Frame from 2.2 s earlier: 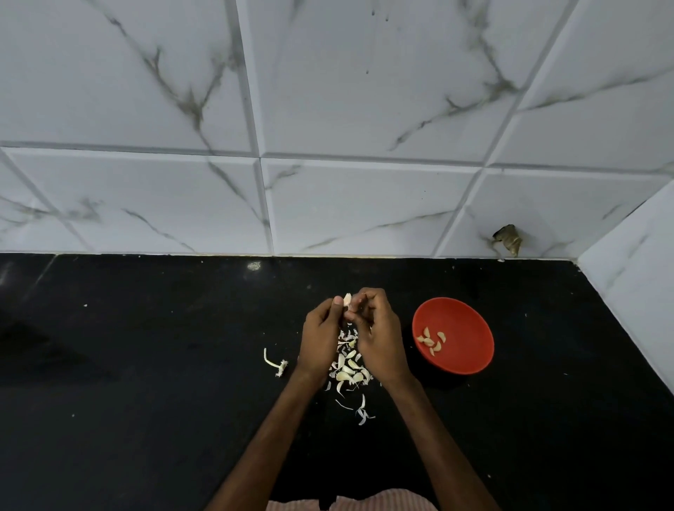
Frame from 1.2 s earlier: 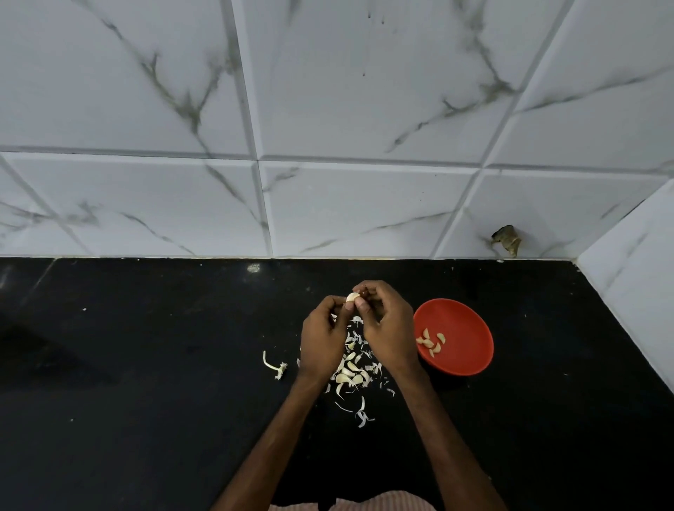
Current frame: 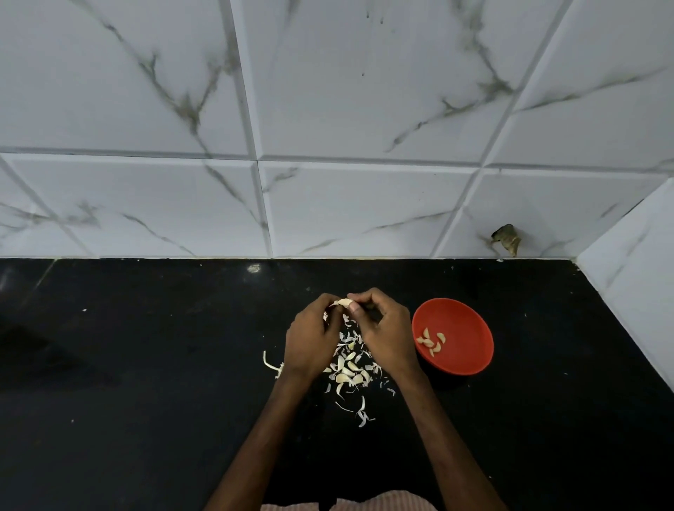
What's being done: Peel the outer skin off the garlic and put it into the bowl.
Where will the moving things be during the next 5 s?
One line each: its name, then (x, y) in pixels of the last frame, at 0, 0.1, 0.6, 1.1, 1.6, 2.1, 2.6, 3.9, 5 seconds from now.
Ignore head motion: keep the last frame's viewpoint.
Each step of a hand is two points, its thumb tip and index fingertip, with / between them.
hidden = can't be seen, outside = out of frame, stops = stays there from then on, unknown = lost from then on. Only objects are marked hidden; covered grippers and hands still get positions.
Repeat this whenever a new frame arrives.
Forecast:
garlic clove: (344, 302) (345, 303) (348, 302) (348, 309) (353, 300) (352, 308) (352, 302) (353, 305) (353, 314)
left hand: (341, 304)/(343, 306) (342, 306)/(344, 305) (339, 308)/(342, 317) (342, 314)/(337, 328) (350, 312)/(349, 301) (342, 305)/(348, 300) (352, 307)/(351, 298) (352, 309)/(353, 300) (354, 319)/(357, 309)
right hand: (353, 304)/(351, 299) (353, 305)/(351, 299) (356, 307)/(353, 299) (357, 306)/(349, 303) (357, 305)/(357, 293) (361, 307)/(354, 297) (368, 297)/(362, 291) (360, 308)/(356, 288) (358, 314)/(354, 299)

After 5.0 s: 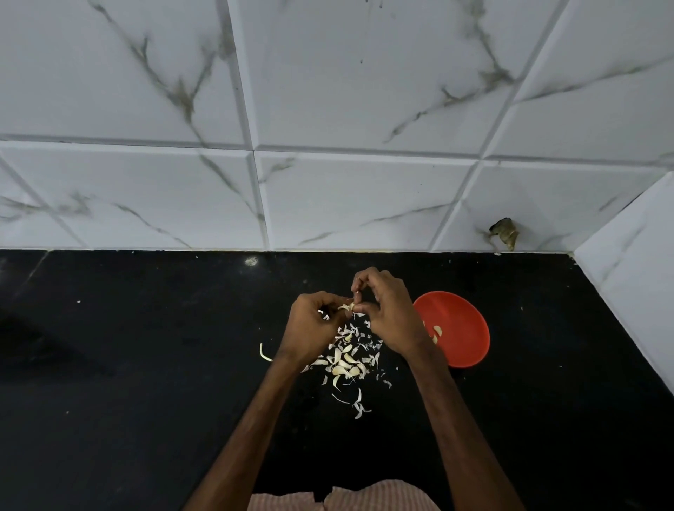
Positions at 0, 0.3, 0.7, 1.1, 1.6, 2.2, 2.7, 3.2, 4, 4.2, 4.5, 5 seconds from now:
garlic clove: (350, 307) (349, 303) (349, 294) (349, 295) (354, 302) (348, 296) (350, 301) (350, 302) (344, 292) (347, 290) (349, 293) (341, 293)
left hand: (351, 311)/(355, 301) (351, 308)/(354, 297) (350, 304)/(355, 293) (347, 303)/(353, 296) (351, 306)/(356, 300) (339, 298)/(348, 297) (341, 300)/(350, 303) (342, 301)/(348, 305) (339, 293)/(345, 300) (342, 295)/(345, 296) (344, 297)/(346, 295) (340, 298)/(341, 288)
right hand: (355, 306)/(351, 291) (358, 305)/(348, 288) (361, 303)/(351, 279) (357, 300)/(357, 276) (366, 309)/(358, 286) (363, 306)/(360, 289) (359, 302)/(361, 282) (351, 307)/(358, 293) (349, 294)/(351, 288) (354, 293)/(354, 289) (359, 295)/(355, 290) (352, 299)/(350, 296)

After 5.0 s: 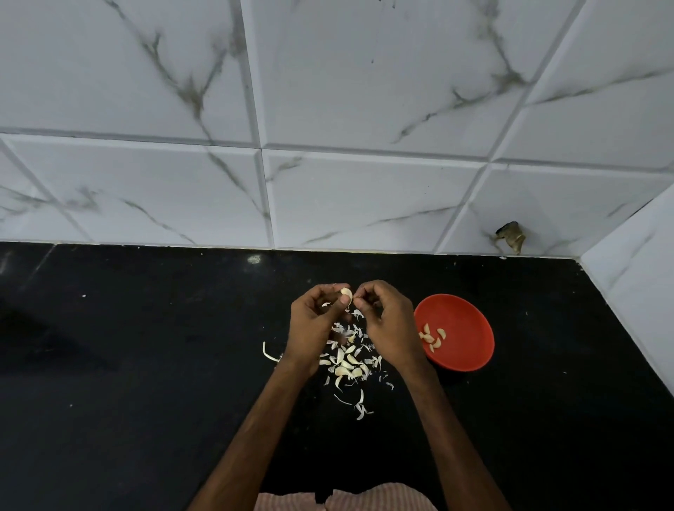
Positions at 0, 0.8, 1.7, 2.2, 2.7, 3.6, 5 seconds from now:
left hand: (346, 298)/(347, 289) (351, 303)/(346, 305) (345, 301)/(343, 303) (340, 295)/(344, 291) stops
right hand: (357, 300)/(355, 297) (353, 306)/(357, 305) (350, 303)/(348, 298) (349, 299)/(351, 296) (354, 296)/(358, 284) (357, 300)/(355, 297) (353, 286)/(353, 286)

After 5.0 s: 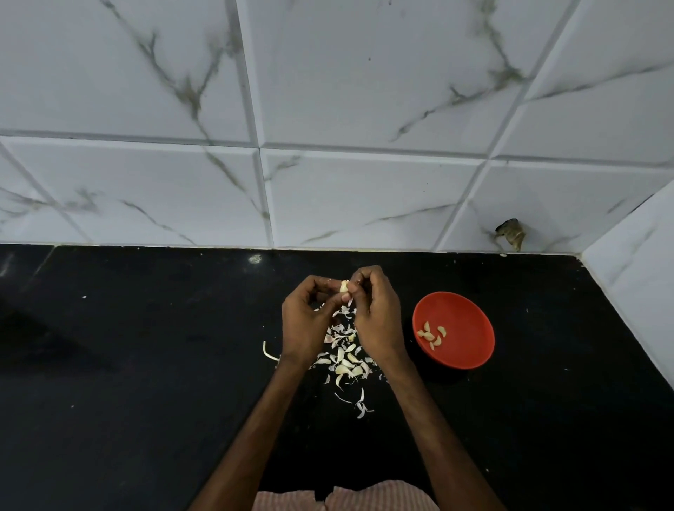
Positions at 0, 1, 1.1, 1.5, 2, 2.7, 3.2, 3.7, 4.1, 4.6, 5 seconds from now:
garlic clove: (344, 287) (323, 280) (326, 281) (336, 285) (334, 287) (335, 288) (336, 289) (337, 296) (340, 291) (344, 284) (338, 287)
left hand: (347, 296)/(340, 288) (325, 284)/(331, 278) (326, 285)/(333, 278) (338, 291)/(346, 288) (330, 282)/(331, 292) (341, 298)/(340, 303) (334, 292)/(337, 282) (334, 292)/(343, 302) (336, 292)/(345, 308) (340, 288)/(350, 287) (332, 284)/(347, 290)
right hand: (352, 285)/(352, 284) (351, 289)/(344, 288) (351, 285)/(346, 282) (342, 290)/(344, 287) (337, 293)/(340, 294) (359, 307)/(351, 299) (349, 289)/(344, 298) (362, 295)/(349, 293) (347, 299)/(348, 295) (358, 287)/(353, 285) (359, 287)/(350, 284)

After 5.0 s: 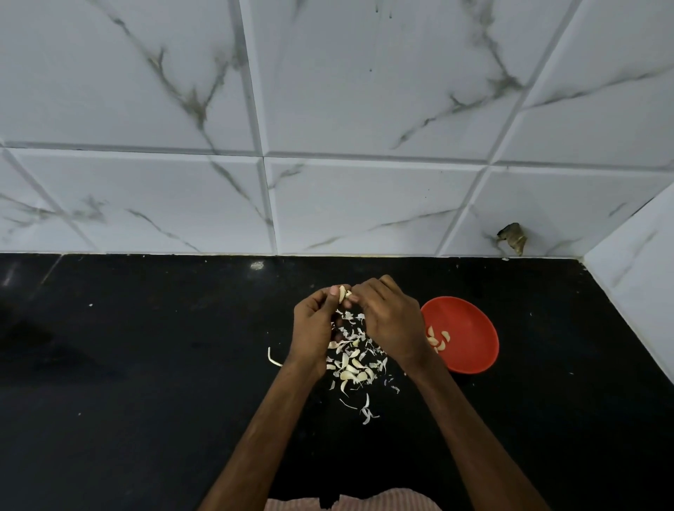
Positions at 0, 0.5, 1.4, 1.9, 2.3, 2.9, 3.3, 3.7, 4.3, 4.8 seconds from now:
garlic clove: (342, 293) (342, 296) (350, 304) (358, 314) (364, 322) (364, 331) (375, 337) (393, 338) (419, 339) (440, 340)
left hand: (337, 290)/(351, 296) (347, 303)/(340, 296) (347, 306)/(343, 313) (355, 312)/(353, 317) (363, 322)/(360, 324) (360, 331)/(357, 333) (368, 340)/(368, 341) (368, 341)/(373, 340) (355, 327)/(358, 327) (332, 329)/(329, 315)
right hand: (364, 293)/(355, 290) (360, 303)/(361, 303) (354, 300)/(355, 297) (368, 330)/(372, 337) (374, 334)/(378, 339) (373, 346)/(374, 348) (377, 336)/(376, 337) (375, 339)/(373, 326) (388, 375)/(376, 333) (437, 346)/(426, 331)

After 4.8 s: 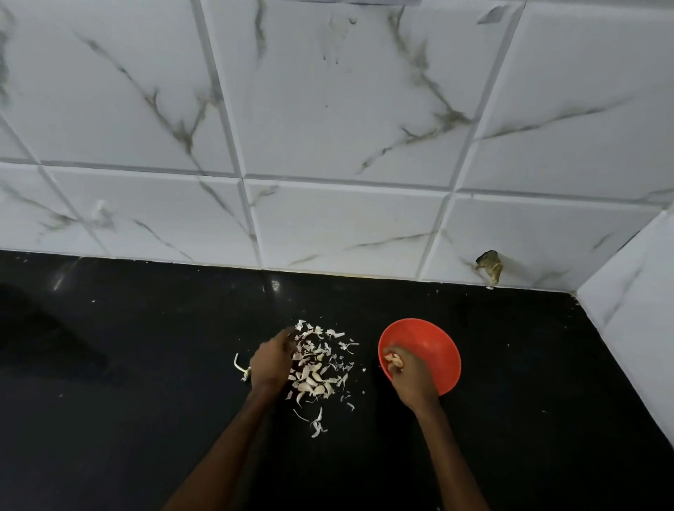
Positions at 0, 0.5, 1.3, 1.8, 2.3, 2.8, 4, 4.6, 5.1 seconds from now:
garlic clove: hidden (291, 325) (294, 295) (294, 293) (302, 278) (301, 278) (288, 271) (277, 267) (290, 265)
left hand: (293, 340)/(293, 326) (292, 327)/(290, 324) (292, 299)/(286, 312) (292, 292)/(290, 305) (304, 281)/(303, 288) (298, 276)/(300, 293) (284, 263)/(282, 285) (275, 260)/(262, 281) (282, 257)/(283, 270)
right hand: (393, 366)/(384, 350) (331, 353)/(323, 347) (299, 280)/(293, 309) (291, 282)/(298, 289) (309, 273)/(309, 278) (305, 267)/(307, 273) (293, 259)/(291, 283) (288, 272)/(287, 269) (297, 248)/(285, 278)

